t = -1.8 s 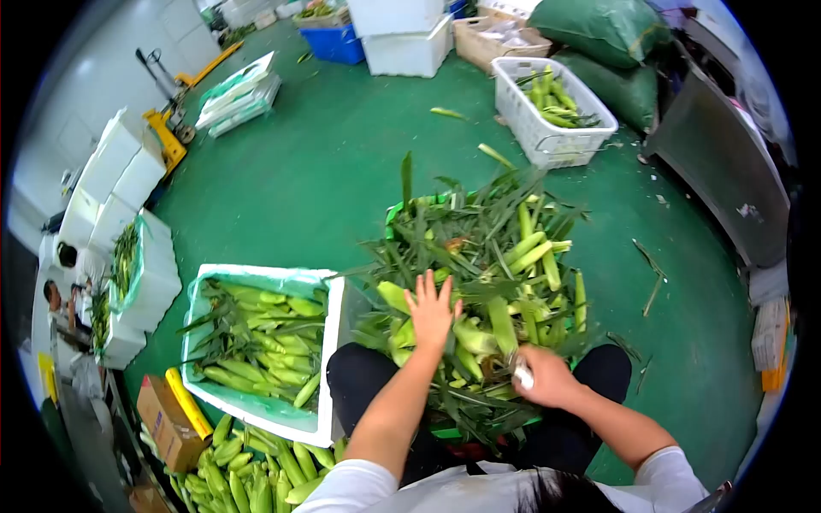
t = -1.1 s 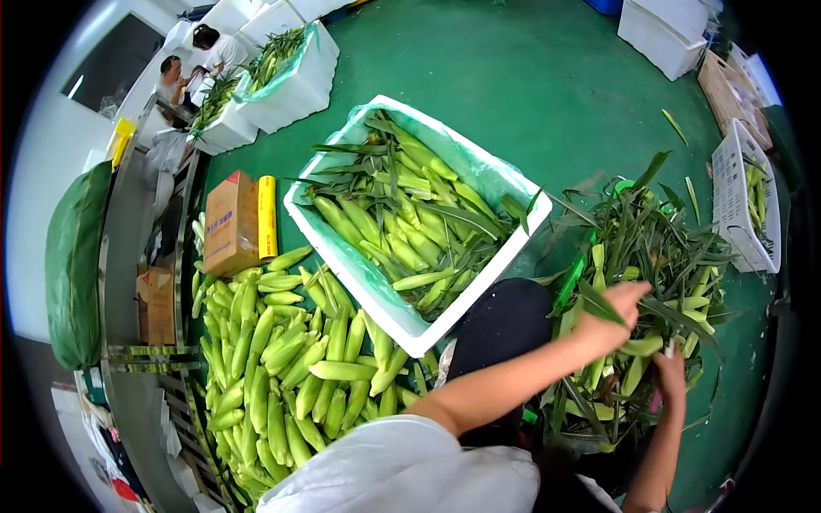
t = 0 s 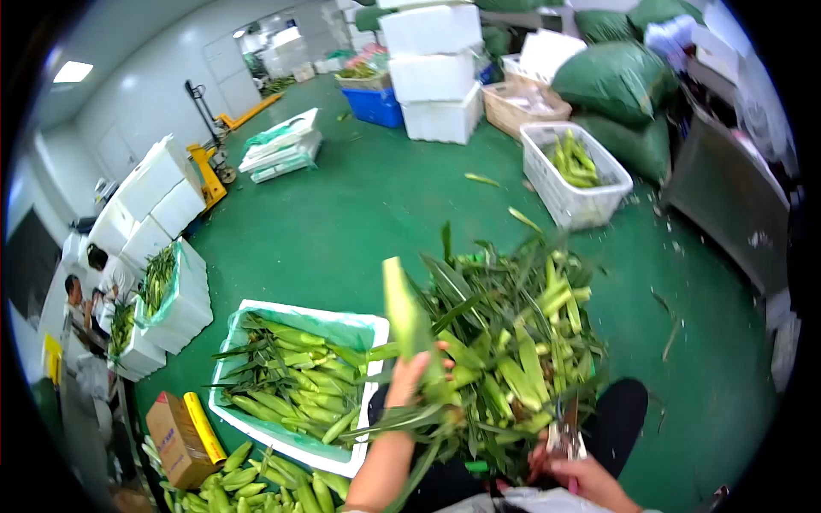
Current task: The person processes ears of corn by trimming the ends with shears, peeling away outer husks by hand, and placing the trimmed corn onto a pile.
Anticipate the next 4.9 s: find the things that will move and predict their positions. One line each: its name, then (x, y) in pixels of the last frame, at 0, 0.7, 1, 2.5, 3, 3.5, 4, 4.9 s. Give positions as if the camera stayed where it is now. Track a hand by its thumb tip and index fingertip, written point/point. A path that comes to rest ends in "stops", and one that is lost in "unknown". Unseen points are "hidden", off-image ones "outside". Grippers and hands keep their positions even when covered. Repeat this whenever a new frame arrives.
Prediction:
pruning shears with pink handles: (566, 439) (583, 395) (594, 410) (555, 435) (557, 438) (552, 436) (516, 458) (526, 439)
ear of corn in green husk: (413, 327) (542, 389) (523, 395) (488, 456) (509, 458) (487, 467) outside hidden
left hand: (425, 352)/(432, 340) (516, 425)/(531, 383) (499, 421)/(512, 382) (504, 449)/(504, 419) (505, 445)/(520, 441) (480, 441)/(507, 453) outside (369, 401)/(354, 395)
right hand: (553, 467)/(547, 440) (578, 414)/(577, 384) (588, 425)/(592, 404) (548, 457)/(542, 442) (546, 462)/(542, 447) (543, 456)/(534, 451) (521, 494)/(500, 468) (518, 455)/(515, 448)

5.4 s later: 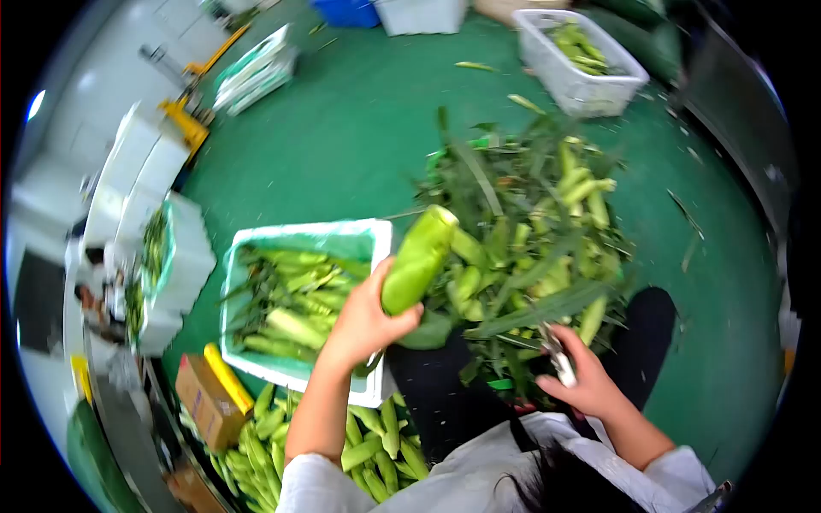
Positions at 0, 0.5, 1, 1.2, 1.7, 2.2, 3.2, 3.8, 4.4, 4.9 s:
pruning shears with pink handles: (558, 357) (590, 348) (653, 339) (646, 362) (595, 367) (605, 366) (606, 380) (638, 353) (629, 350) (647, 340)
ear of corn in green husk: (416, 263) (556, 319) (618, 319) (617, 326) (537, 346) (538, 379) (545, 368) (574, 369) (571, 373) (583, 405)
left hand: (421, 308)/(404, 264) (541, 358)/(532, 319) (581, 321)/(612, 280) (608, 325)/(603, 320) (551, 352)/(537, 331) (554, 395)/(549, 353) (547, 387)/(547, 352) (556, 383)/(569, 346) (568, 397)/(554, 357) (535, 349)/(548, 376)
right hand: (540, 385)/(551, 329) (588, 369)/(588, 359) (631, 364)/(641, 336) (623, 378)/(645, 357) (581, 391)/(595, 350) (599, 391)/(596, 354) (602, 415)/(581, 385) (620, 382)/(610, 365) (604, 376)/(595, 355) (635, 361)/(618, 343)

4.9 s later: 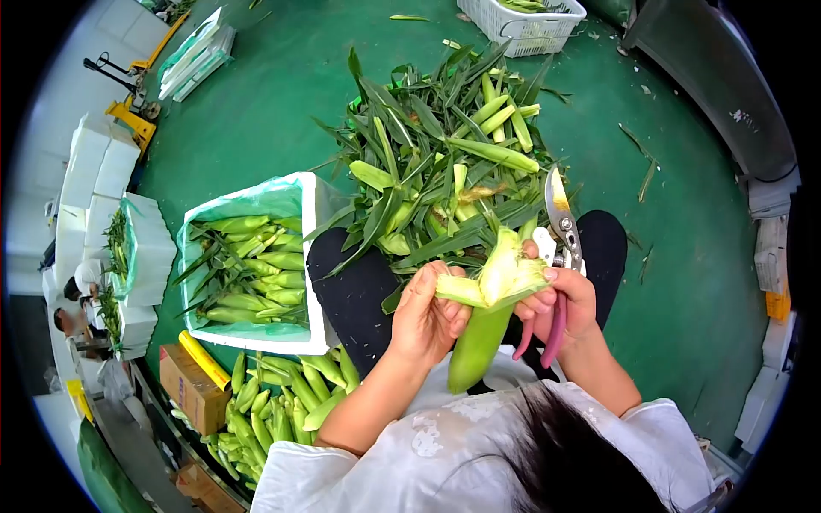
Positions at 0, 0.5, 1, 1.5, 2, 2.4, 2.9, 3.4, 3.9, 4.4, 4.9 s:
pruning shears with pink handles: (561, 246) (482, 248) (488, 293) (585, 238) (445, 340) (333, 351) (489, 299) (482, 275) (478, 237) (529, 208) (573, 220)
ear of corn in green husk: (488, 321) (428, 296) (427, 310) (526, 310) (424, 318) (251, 441) hidden hidden hidden hidden hidden
ear of corn in green husk: hidden hidden hidden hidden hidden hidden hidden (294, 232) (408, 250) (468, 253) (328, 220)
left hand: (419, 259)/(440, 288) (365, 295)/(412, 301) (387, 286)/(418, 281) (424, 304)/(477, 316) (404, 302)/(445, 297) (242, 439)/(257, 430) (251, 295)/(253, 288) (306, 249)/(302, 249) (405, 297)/(382, 261) (457, 301)/(438, 250) (360, 227)/(321, 188)
right hand: (549, 270)/(525, 250) (460, 294)/(451, 272) (453, 317)/(454, 294) (585, 272)/(579, 259) (439, 366)/(422, 345) (338, 376)/(322, 356) (485, 311)/(478, 304) (479, 293)/(468, 276) (472, 267)/(473, 206) (511, 234)/(508, 205) (545, 258)/(539, 198)

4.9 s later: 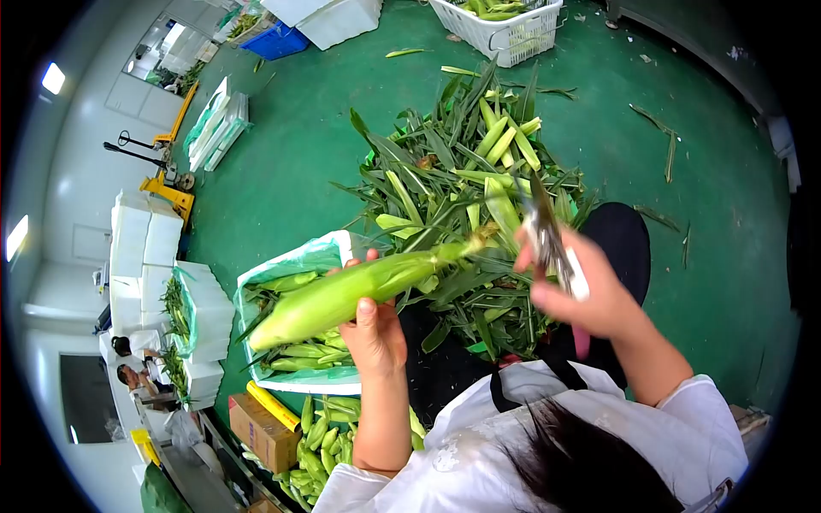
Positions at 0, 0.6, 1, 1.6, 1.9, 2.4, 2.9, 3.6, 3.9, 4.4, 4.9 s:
pruning shears with pink handles: (557, 256) (516, 318) (485, 329) (491, 323) (459, 332) (593, 307) (510, 324) (521, 321) (516, 310) (503, 311) (540, 275)
ear of corn in green husk: (344, 295) (407, 297) (420, 308) (309, 494) hidden hidden hidden hidden hidden hidden hidden
ear of corn in green husk: hidden hidden hidden (335, 283) (335, 283) (342, 274) (344, 275) (342, 275) (338, 277) (268, 289) (425, 246)
left hand: (366, 300)/(336, 266) (391, 302)/(405, 275) (395, 315)/(421, 287) (296, 504)/(295, 498) (287, 345)/(280, 329) (355, 271)/(350, 282) (358, 266)/(348, 283) (358, 267)/(346, 276) (356, 264)/(346, 267) (269, 302)/(282, 280) (425, 279)/(431, 249)
right hand: (530, 300)/(523, 240) (503, 349)/(496, 336) (477, 361)/(465, 344) (493, 325)/(481, 331) (457, 335)/(456, 340) (592, 324)/(586, 323) (515, 335)/(508, 314) (520, 321)/(506, 329) (523, 315)/(505, 317) (510, 323)/(491, 321) (526, 307)/(531, 246)

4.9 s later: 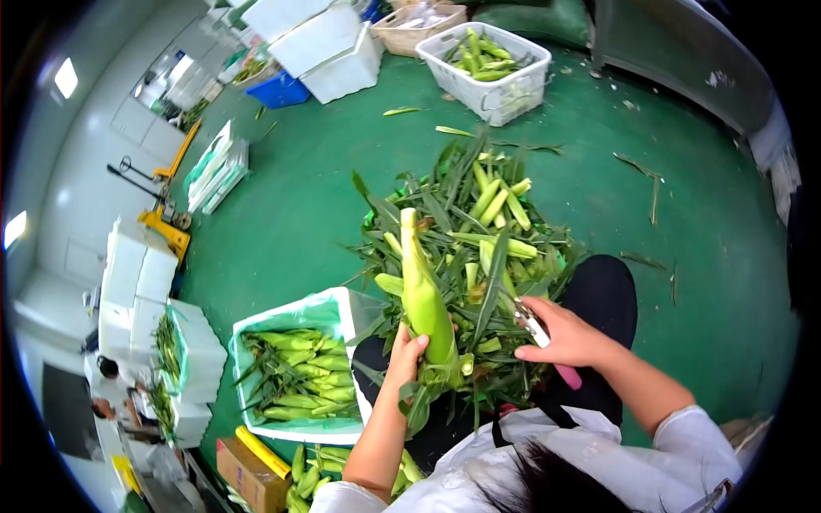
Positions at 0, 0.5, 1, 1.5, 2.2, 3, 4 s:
pruning shears with pink handles: (532, 327) (539, 310) (548, 334) (536, 295) (571, 321) (543, 339) (540, 356)
ear of corn in green husk: (427, 305) (486, 337) (483, 366) (492, 351) (504, 337) (452, 356) (457, 382)
large green corn husk: hidden hidden hidden hidden hidden (504, 324) (538, 315)
left hand: (427, 335)/(431, 308) (471, 362)/(499, 346) (463, 359)/(487, 359) (487, 387)/(465, 333) (464, 285)/(505, 321) (427, 337)/(465, 326) (432, 391)/(475, 386)
right hand: (520, 357)/(523, 302) (541, 329)/(529, 301) (550, 351)/(549, 343) (526, 320)/(519, 300) (567, 364)/(542, 330) (529, 366)/(531, 338) (534, 384)/(522, 374)

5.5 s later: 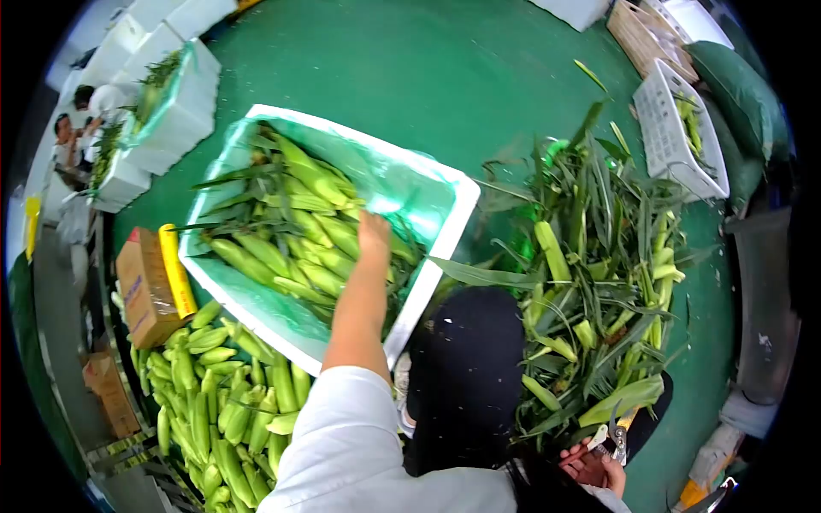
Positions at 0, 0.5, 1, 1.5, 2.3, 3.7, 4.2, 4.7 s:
pruning shears with pink handles: (609, 440) (616, 439) (618, 450) (636, 448) (666, 444) (618, 431) (570, 434) (590, 434)
ear of corn in green husk: (385, 236) (383, 236) (490, 385) (592, 461) (612, 447) (386, 452) hidden hidden
left hand: (382, 232)/(381, 224) (379, 253)/(389, 229) (492, 328)/(511, 324) (608, 468)/(606, 427) (645, 425)/(620, 411) (354, 448)/(398, 407) (214, 354)/(217, 341) (372, 236)/(336, 239)
right hand: (608, 455)/(587, 441) (610, 453)/(593, 440) (605, 481)/(597, 437) (625, 473)/(634, 430) (657, 461)/(652, 445) (635, 429)/(609, 428) (578, 440)/(550, 434) (595, 443)/(574, 430)

